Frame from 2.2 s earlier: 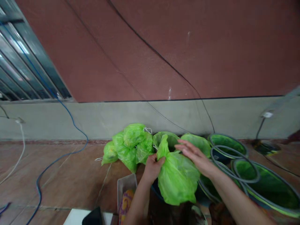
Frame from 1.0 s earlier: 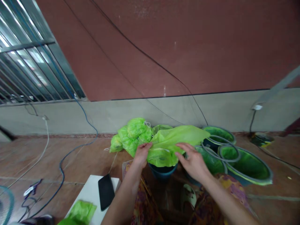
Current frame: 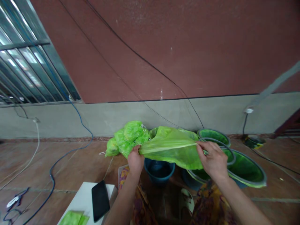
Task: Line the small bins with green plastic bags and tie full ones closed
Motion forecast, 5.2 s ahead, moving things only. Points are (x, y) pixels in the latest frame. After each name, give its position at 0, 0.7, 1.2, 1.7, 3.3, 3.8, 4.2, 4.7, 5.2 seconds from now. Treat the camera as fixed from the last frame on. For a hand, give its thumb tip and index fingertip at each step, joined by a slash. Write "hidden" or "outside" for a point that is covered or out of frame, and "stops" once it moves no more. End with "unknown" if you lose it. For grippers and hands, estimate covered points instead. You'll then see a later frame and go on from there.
green plastic bag: (172, 148) (162, 141) (154, 155) (167, 157) (171, 156) (140, 175) (135, 190) (134, 202) (130, 203)
left hand: (139, 155)/(140, 146) (141, 151)/(141, 143) (136, 155)/(137, 146) (134, 157)/(135, 150) (126, 164)/(129, 159) (111, 163)/(119, 162) (115, 175)/(120, 174) (109, 194)/(111, 192) (103, 195)/(104, 192)
right hand: (197, 146)/(197, 145) (180, 150)/(180, 139) (170, 147)/(165, 144) (195, 145)/(192, 142) (205, 182)/(201, 185) (157, 216)/(159, 222) outside (145, 168)/(147, 171) (151, 165)/(149, 161)

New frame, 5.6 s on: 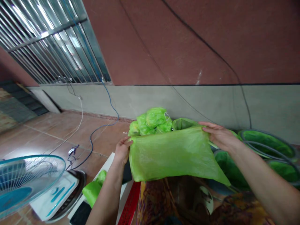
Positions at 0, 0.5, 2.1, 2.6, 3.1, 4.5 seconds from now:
green plastic bag: (173, 155) (185, 146) (189, 154) (191, 155) (184, 156) (179, 158)
left hand: (134, 141)/(132, 136) (145, 136)/(148, 127) (155, 153)/(155, 149) (153, 147)/(154, 143) (140, 141)/(143, 140) (178, 150)/(178, 151)
right hand: (202, 128)/(198, 123) (222, 142)/(213, 130) (233, 137)/(227, 142) (234, 166)/(233, 164) (235, 161)/(227, 164) (191, 163)/(188, 158)

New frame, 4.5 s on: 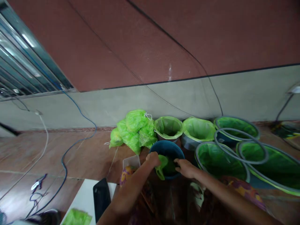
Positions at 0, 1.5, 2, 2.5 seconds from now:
green plastic bag: (164, 166) (166, 157) (169, 154) (167, 158)
left hand: (161, 157)/(161, 160) (156, 144)/(151, 142) (152, 152)/(153, 151) (150, 154)/(150, 149)
right hand: (176, 169)/(174, 163) (173, 156)/(169, 150) (183, 154)/(182, 154) (177, 147)/(176, 139)

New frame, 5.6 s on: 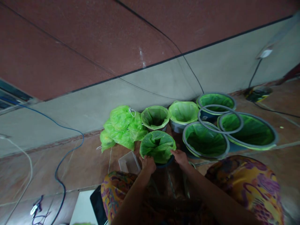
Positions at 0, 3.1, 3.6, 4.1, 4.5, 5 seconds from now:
green plastic bag: (157, 148) (157, 150) (159, 150) (160, 153) stops

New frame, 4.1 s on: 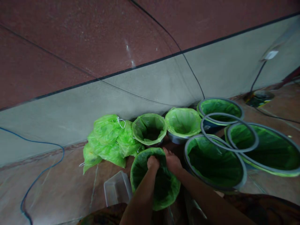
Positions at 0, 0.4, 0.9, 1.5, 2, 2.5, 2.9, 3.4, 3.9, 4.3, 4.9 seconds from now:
green plastic bag: (157, 178) (158, 178) (158, 179) (157, 184) (157, 185) (158, 185) (153, 178) (154, 181) stops
small blue bin: (157, 179) (158, 180) (158, 181) (157, 186) (157, 187) (158, 186) (153, 180) (154, 183) stops
left hand: (157, 160)/(158, 162) (151, 148)/(151, 147) (142, 157)/(138, 149) (141, 158)/(143, 157) (140, 164)/(142, 162) (146, 158)/(146, 154) (140, 160)/(135, 151) (153, 158)/(151, 160) (152, 166)/(151, 167) (145, 152)/(146, 149) (141, 161)/(133, 151)
right hand: (167, 158)/(164, 149) (163, 143)/(163, 149) (166, 158)/(166, 157) (163, 151)/(162, 151) (164, 160)/(162, 151) unknown

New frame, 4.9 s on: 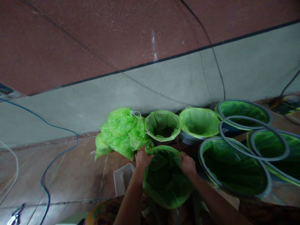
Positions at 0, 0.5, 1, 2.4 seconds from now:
green plastic bag: (167, 177) (171, 183) (166, 174) (168, 178)
small blue bin: (167, 179) (171, 184) (166, 176) (168, 179)
left hand: (152, 156)/(145, 145) (158, 155)/(159, 151) (147, 150)/(142, 146) (150, 147)/(150, 145)
right hand: (180, 157)/(179, 158) (170, 152)/(166, 150) (183, 160)/(181, 160) (172, 147)/(171, 144)

